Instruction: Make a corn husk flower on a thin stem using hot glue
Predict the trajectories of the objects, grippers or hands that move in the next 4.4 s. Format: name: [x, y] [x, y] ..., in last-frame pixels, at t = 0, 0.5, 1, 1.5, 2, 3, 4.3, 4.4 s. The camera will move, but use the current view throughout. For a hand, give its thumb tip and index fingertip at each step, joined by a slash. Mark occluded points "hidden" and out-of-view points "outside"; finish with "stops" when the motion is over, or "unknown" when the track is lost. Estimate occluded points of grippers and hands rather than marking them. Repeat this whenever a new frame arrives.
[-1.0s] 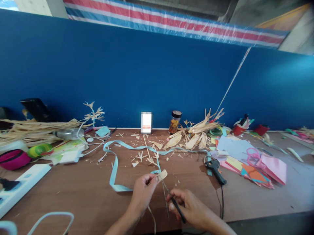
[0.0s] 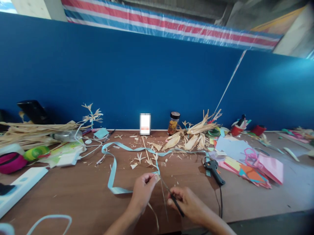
black-handled scissors: [172, 197] [189, 174] [190, 168] [188, 167] hidden hidden [187, 167] [187, 167]
long corn husk strip: [151, 206] [148, 198] [182, 174] [181, 166] hidden hidden [179, 166] [179, 166]
corn husk flower: [139, 159] [139, 159] [139, 159] [139, 159] [139, 159] [140, 156] [119, 171] [111, 175]
left hand: [157, 175]/[158, 180] [156, 168]/[155, 173] [178, 154]/[177, 157] [180, 159]/[180, 161] [147, 183]/[147, 185] [141, 157]/[139, 161] [117, 177]/[118, 175] [112, 182]/[112, 179]
right hand: [169, 202]/[171, 206] [192, 180]/[194, 175] [192, 173]/[192, 171] [193, 162]/[192, 165] [167, 160]/[165, 158] [165, 163]/[164, 163] [136, 167]/[136, 167] [128, 165]/[128, 165]

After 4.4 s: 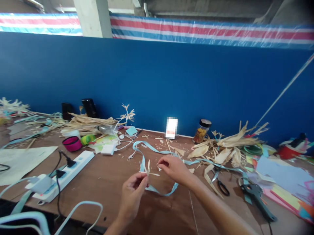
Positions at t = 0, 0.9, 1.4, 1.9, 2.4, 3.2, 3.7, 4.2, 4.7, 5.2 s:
corn husk flower: [148, 172] [112, 195] [119, 189] [160, 152] [165, 155] [170, 159] stops
left hand: [148, 178]/[147, 176] [115, 201]/[117, 198] [125, 192]/[124, 190] [163, 155]/[162, 155] [165, 157]/[167, 156] [169, 160]/[170, 161] stops
right hand: [161, 165]/[160, 165] [118, 158]/[119, 155] [128, 150]/[126, 149] [178, 159]/[177, 159] [177, 167]/[174, 165] [176, 168]/[172, 165] stops

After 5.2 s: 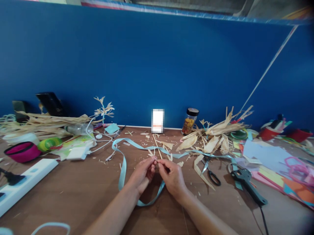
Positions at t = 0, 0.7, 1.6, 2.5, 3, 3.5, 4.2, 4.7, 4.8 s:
left hand: [155, 158]/[155, 158] [157, 158]/[158, 160] [157, 159]/[158, 162] [159, 161]/[159, 164] [159, 162]/[160, 164] [156, 158]/[157, 162] [158, 159]/[158, 164] [158, 160]/[159, 165] [156, 158]/[158, 162]
right hand: [161, 165]/[155, 162] [161, 164]/[160, 162] [163, 165]/[160, 168] [163, 166]/[160, 170] [163, 165]/[161, 169] [162, 164]/[160, 167] [162, 166]/[160, 170] [162, 166]/[159, 171] [163, 164]/[160, 168]

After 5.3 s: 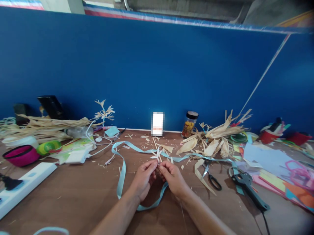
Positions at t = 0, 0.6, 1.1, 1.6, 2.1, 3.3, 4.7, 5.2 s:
corn husk flower: [158, 156] [156, 157] [155, 158] [155, 158] [157, 160] [156, 160] [140, 153] [128, 146]
left hand: [158, 163]/[160, 161] [158, 164]/[159, 163] [159, 165]/[159, 168] [158, 163]/[159, 161] [159, 164]/[159, 163] [158, 164]/[159, 164] [145, 156]/[144, 154] [135, 151]/[134, 149]
right hand: [161, 166]/[160, 170] [160, 169]/[160, 171] [161, 169]/[160, 173] [160, 169]/[159, 173] [164, 165]/[163, 165] [162, 168]/[160, 172] [174, 155]/[173, 155] [149, 168]/[148, 170]

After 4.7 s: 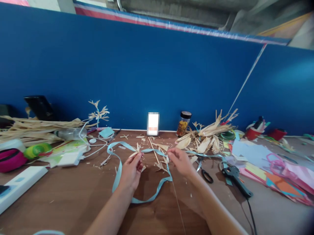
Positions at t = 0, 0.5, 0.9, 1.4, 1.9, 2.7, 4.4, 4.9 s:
long corn husk strip: [194, 159] [194, 159] [194, 159] [194, 159] [194, 159] [194, 159] [194, 171] [192, 155]
corn husk flower: [137, 151] [125, 145] [135, 152] [139, 141] [152, 154] [126, 142] hidden hidden
left hand: [141, 154]/[141, 153] [132, 150]/[131, 147] [139, 156]/[139, 154] [141, 146]/[141, 144] [155, 158]/[154, 157] [133, 145]/[131, 144] unknown
right hand: [170, 152]/[168, 152] [146, 167]/[145, 168] [144, 168]/[143, 166] [152, 165]/[148, 165] [160, 157]/[162, 154] [165, 153]/[161, 148] [196, 159]/[195, 160] [193, 152]/[194, 148]

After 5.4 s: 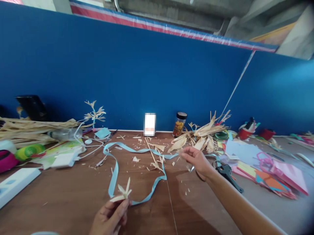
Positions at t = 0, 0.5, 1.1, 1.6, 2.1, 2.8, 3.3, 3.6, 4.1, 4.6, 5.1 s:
corn husk flower: [124, 193] [141, 158] [154, 157] stops
left hand: [129, 200]/[129, 197] [146, 165]/[145, 164] [155, 162]/[154, 161] [155, 162]/[154, 163] [154, 163]/[154, 164] [155, 163]/[155, 164] [154, 163]/[155, 164] [154, 163]/[154, 164] stops
right hand: [182, 154]/[183, 153] [167, 155]/[163, 155] [161, 158]/[161, 152] [159, 161]/[158, 155] [159, 161]/[158, 155] [158, 162]/[157, 157] [157, 162]/[157, 158] [157, 162]/[158, 158] [156, 163]/[156, 158] [156, 161]/[156, 156] [158, 158]/[159, 157]

